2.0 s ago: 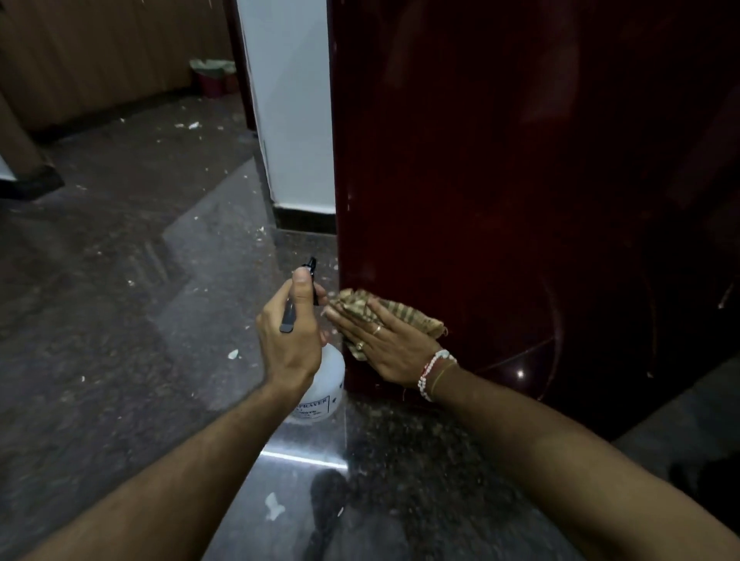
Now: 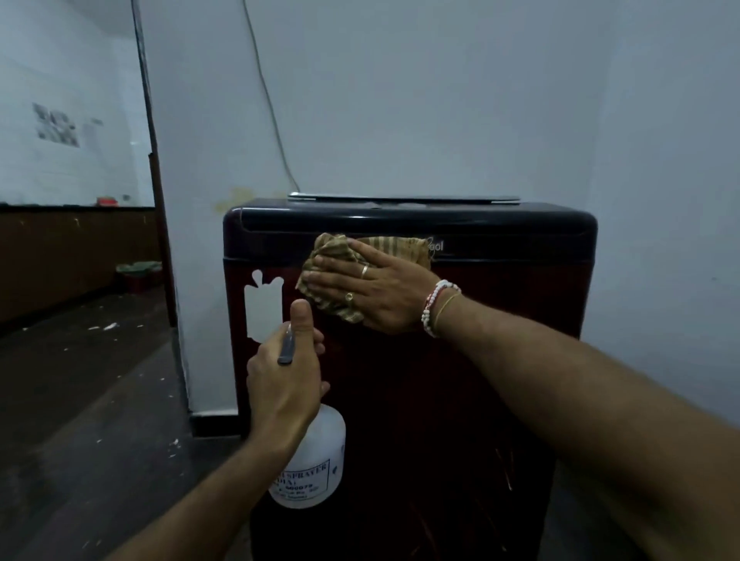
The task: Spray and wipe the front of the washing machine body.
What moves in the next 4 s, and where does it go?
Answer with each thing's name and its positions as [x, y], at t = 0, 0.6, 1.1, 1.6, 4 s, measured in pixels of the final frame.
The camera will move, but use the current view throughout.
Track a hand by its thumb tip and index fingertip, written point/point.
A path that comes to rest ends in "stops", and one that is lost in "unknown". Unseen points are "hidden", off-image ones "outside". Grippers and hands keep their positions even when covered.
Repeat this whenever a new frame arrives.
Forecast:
white spray bottle with black trigger: [317, 442] [381, 446] [385, 548] outside [512, 406]
striped beige cleaning cloth: [361, 268] [468, 262] [443, 438] outside [533, 262]
left hand: [293, 311]/[325, 342] [363, 321]/[381, 353] [363, 446]/[381, 461] outside [497, 287]/[508, 323]
right hand: [349, 306]/[313, 273] [453, 293]/[423, 257] unknown

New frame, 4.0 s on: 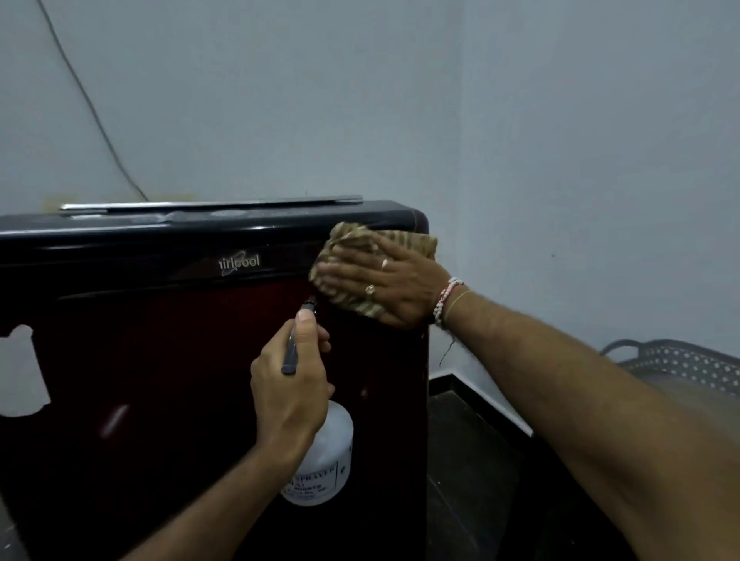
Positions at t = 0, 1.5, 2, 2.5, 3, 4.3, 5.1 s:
white spray bottle with black trigger: [327, 442] outside outside outside outside outside outside
striped beige cleaning cloth: [367, 266] outside outside outside outside [94, 302] [158, 273]
left hand: [303, 306]/[330, 341] outside outside outside outside outside outside
right hand: [360, 297]/[326, 264] outside/[434, 539] outside outside outside [83, 286]/[176, 270] [138, 300]/[120, 239]

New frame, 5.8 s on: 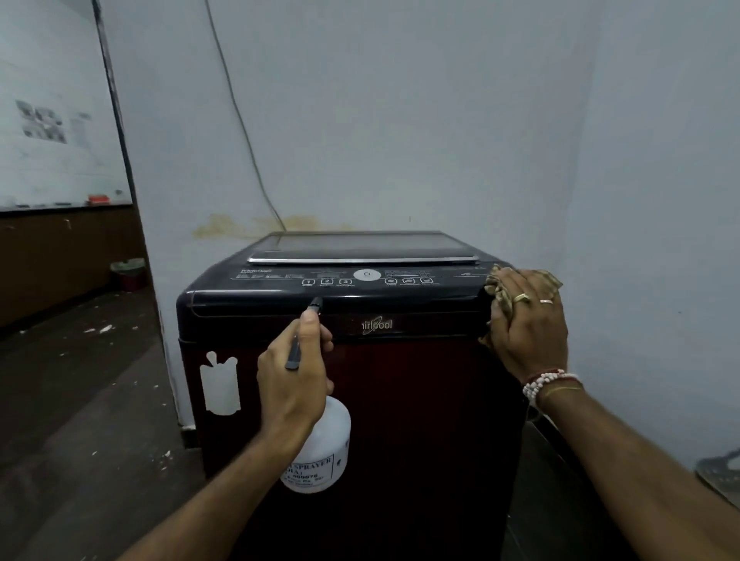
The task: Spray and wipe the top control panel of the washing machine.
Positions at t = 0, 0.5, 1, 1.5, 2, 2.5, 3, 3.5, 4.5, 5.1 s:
white spray bottle with black trigger: [325, 433] [343, 324] [401, 278] [332, 284] [184, 284] [103, 280] [145, 210] [229, 197] [250, 253] [117, 248]
striped beige cleaning cloth: [518, 294] [512, 269] [495, 262] [496, 260] [421, 253] [240, 268] [265, 252] [432, 243] [384, 264] [222, 280]
left hand: [304, 313]/[330, 341] [334, 221]/[354, 264] [376, 217]/[390, 249] [311, 214]/[328, 265] [200, 215]/[219, 261] [117, 216]/[145, 249] [146, 155]/[174, 205] [235, 152]/[257, 191] [232, 193]/[255, 229] [119, 191]/[147, 228]
right hand: [499, 301]/[503, 274] [497, 266]/[497, 245] [476, 269]/[487, 256] [478, 265]/[487, 257] [398, 253]/[415, 249] [205, 265]/[226, 254] [238, 249]/[246, 246] [417, 261]/[420, 254] [340, 260]/[364, 257] [182, 278]/[201, 271]

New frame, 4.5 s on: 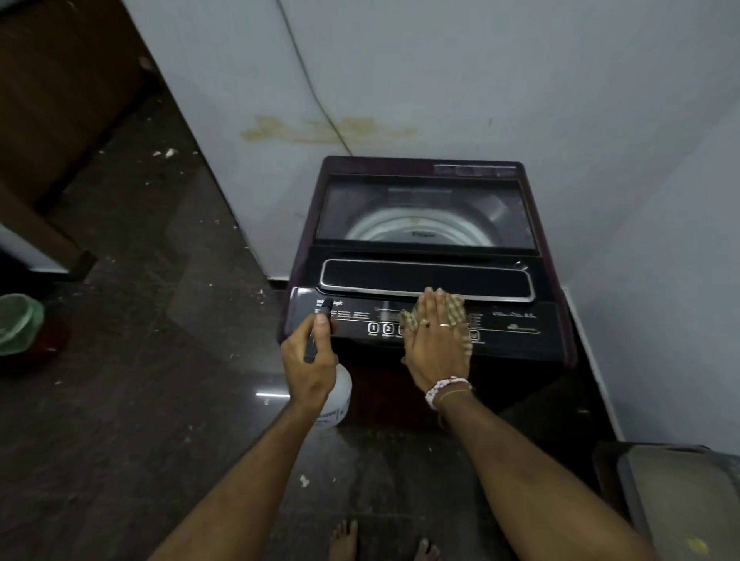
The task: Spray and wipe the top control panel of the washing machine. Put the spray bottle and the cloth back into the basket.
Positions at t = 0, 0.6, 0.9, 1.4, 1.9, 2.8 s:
white spray bottle with black trigger: [338, 389] [252, 392] [291, 382] [481, 412] outside outside
striped beige cleaning cloth: [439, 319] [305, 316] [354, 297] [561, 347] outside outside
left hand: [313, 313]/[333, 328] [229, 323]/[254, 334] [273, 305]/[297, 322] [509, 328]/[516, 348] outside outside
right hand: [401, 318]/[423, 295] [277, 324]/[285, 299] [332, 315]/[340, 285] [542, 365]/[563, 332] outside outside

